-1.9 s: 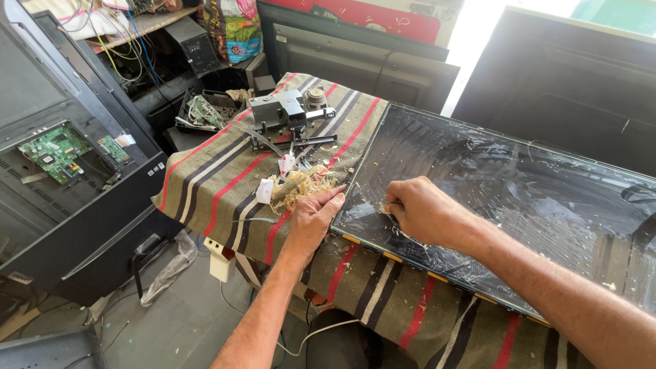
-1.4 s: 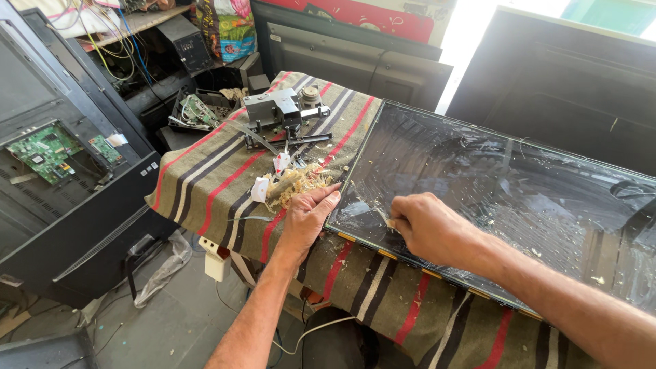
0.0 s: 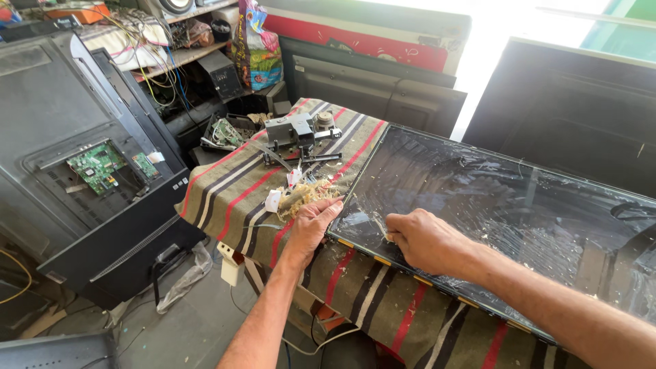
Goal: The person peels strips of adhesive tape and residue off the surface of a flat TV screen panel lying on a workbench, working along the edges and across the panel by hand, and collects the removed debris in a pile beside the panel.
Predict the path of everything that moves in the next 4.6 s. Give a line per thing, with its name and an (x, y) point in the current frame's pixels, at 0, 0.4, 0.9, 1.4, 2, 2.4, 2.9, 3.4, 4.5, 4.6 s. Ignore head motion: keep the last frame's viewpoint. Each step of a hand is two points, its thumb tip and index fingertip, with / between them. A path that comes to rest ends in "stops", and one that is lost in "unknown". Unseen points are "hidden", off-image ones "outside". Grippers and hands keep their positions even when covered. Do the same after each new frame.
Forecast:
small scraper blade: (390, 236) (382, 213) (379, 221) (380, 225) (376, 224) (383, 222) (377, 225) (370, 211) stops
right hand: (391, 234)/(400, 238) (383, 208)/(389, 209) (381, 218)/(389, 221) (379, 222)/(387, 224) (376, 220)/(384, 224) (382, 222)/(385, 223) (377, 221)/(385, 225) (370, 209)/(379, 211) stops

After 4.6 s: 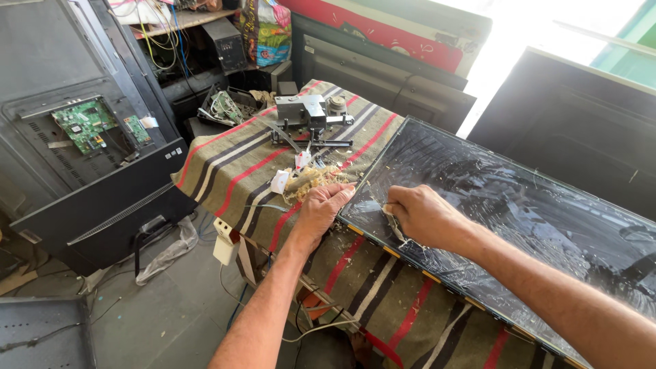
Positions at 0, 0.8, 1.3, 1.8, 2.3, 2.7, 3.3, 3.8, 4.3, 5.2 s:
small scraper blade: (387, 209) (397, 233) (385, 207) (399, 238) (410, 236) (418, 225) (419, 221) (418, 221) (407, 215) (382, 189)
clump of yellowish adhesive strips: (396, 228) (391, 225) (392, 226) (388, 220) (388, 220) (390, 221) (391, 223) (395, 226) (336, 174) hidden
left hand: (350, 191)/(358, 186) (350, 193)/(359, 188) (350, 190)/(359, 188) (350, 191)/(356, 187) (349, 193)/(347, 189) (412, 254)/(404, 244) (390, 220)/(391, 217) (395, 227)/(388, 227) (337, 177)/(325, 185) (323, 192)/(335, 191)
right hand: (388, 205)/(396, 210) (400, 229)/(407, 233) (383, 204)/(392, 208) (400, 234)/(410, 236) (410, 232)/(419, 234) (421, 223)/(429, 224) (421, 221)/(427, 224) (420, 222)/(428, 225) (408, 212)/(417, 217) (306, 155)/(312, 161)

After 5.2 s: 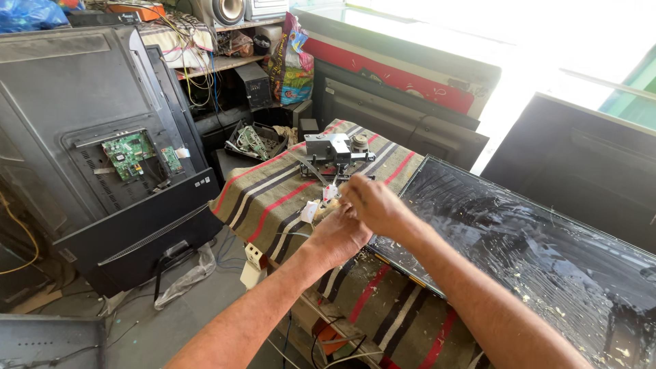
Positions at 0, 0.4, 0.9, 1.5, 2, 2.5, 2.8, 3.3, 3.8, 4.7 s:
small scraper blade: (409, 221) (399, 211) (392, 208) (396, 223) (397, 210) (393, 220) (405, 243) (392, 213) (405, 244) (414, 251)
left hand: (355, 222)/(366, 222) (358, 210)/(353, 225) (367, 212)/(375, 223) (366, 215)/(376, 222) (366, 220)/(374, 227) stops
right hand: (344, 189)/(348, 194) (399, 206)/(407, 215) (392, 204)/(401, 211) (394, 221)/(406, 228) (398, 207)/(405, 213) (392, 218)/(404, 225) (404, 240)/(417, 245) (390, 210)/(401, 216) (404, 241)/(419, 246) (412, 248)/(425, 252)

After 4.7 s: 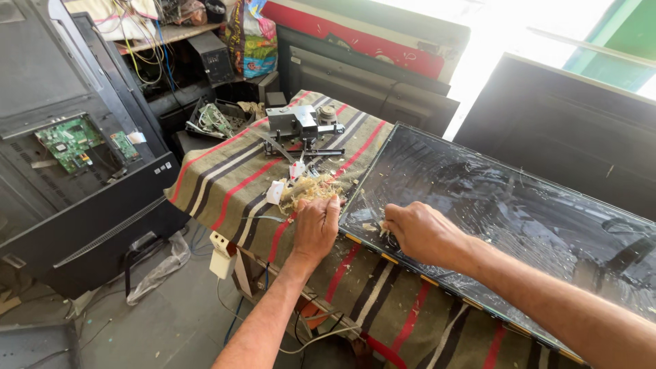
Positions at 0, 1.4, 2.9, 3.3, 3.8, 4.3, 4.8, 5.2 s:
small scraper blade: (384, 225) (371, 222) (466, 227) (447, 223) (453, 229) (457, 232) (453, 236) (511, 228)
left hand: (335, 198)/(343, 204) (334, 197)/(343, 208) (364, 229)/(336, 197) (318, 206)/(323, 197) (416, 254)/(410, 245) (410, 239)/(405, 244) (325, 194)/(327, 194) (330, 198)/(336, 198)
right hand: (382, 223)/(396, 225) (369, 217)/(384, 226) (470, 229)/(462, 219) (453, 229)/(449, 229) (454, 233)/(454, 227) (457, 236)/(456, 237) (454, 235)/(455, 234) (513, 229)/(517, 232)

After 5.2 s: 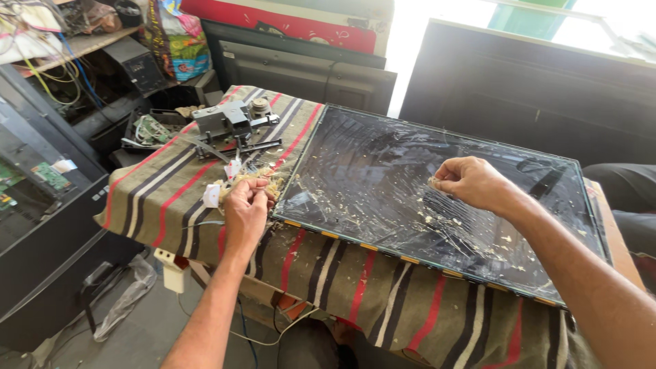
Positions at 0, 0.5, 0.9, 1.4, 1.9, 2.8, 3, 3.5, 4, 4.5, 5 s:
small scraper blade: (433, 182) (441, 183) (459, 194) (439, 190) (377, 186) (308, 173) (303, 173) (297, 175) (306, 189) (294, 173) (308, 195)
left hand: (263, 187)/(269, 186) (403, 218)/(397, 211) (430, 217)/(431, 217) (255, 177)/(259, 171) (259, 183)/(269, 194) (265, 184)/(279, 189) (262, 184)/(278, 191) (264, 184)/(277, 202) (259, 185)/(274, 189) (262, 183)/(274, 201) (260, 183)/(275, 192)
right hand: (433, 183)/(439, 185) (443, 183)/(445, 181) (462, 195)/(458, 185) (438, 192)/(438, 183) (375, 187)/(376, 182) (303, 168)/(306, 168) (297, 167)/(302, 165) (294, 170)/(299, 169) (304, 186)/(311, 185) (295, 169)/(301, 170) (308, 192)/(313, 194)

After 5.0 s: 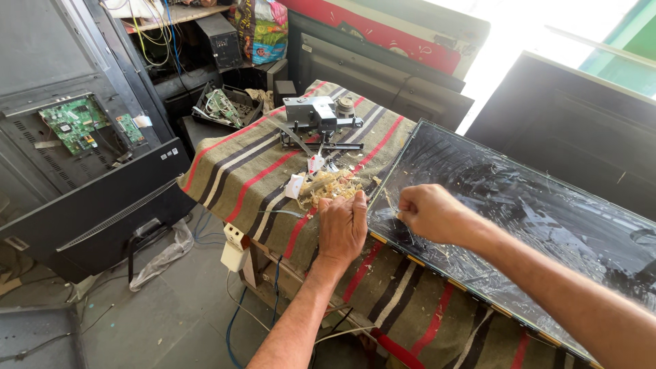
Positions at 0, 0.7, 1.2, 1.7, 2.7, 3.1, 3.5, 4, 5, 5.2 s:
small scraper blade: (401, 216) (394, 188) (389, 188) (390, 197) (388, 193) (393, 204) (386, 187) (392, 200) (386, 187) (385, 194)
left hand: (363, 194)/(369, 206) (363, 193)/(369, 207) (364, 193)/(369, 208) (363, 193)/(370, 205) (360, 192)/(363, 212) (359, 192)/(362, 218) stops
right hand: (402, 213)/(406, 217) (390, 183)/(401, 189) (387, 180)/(397, 189) (392, 193)/(399, 199) (389, 187)/(394, 194) (392, 199)/(401, 206) (385, 181)/(392, 187) (393, 194)/(401, 201) (386, 181)/(393, 184) (386, 187)/(391, 193)

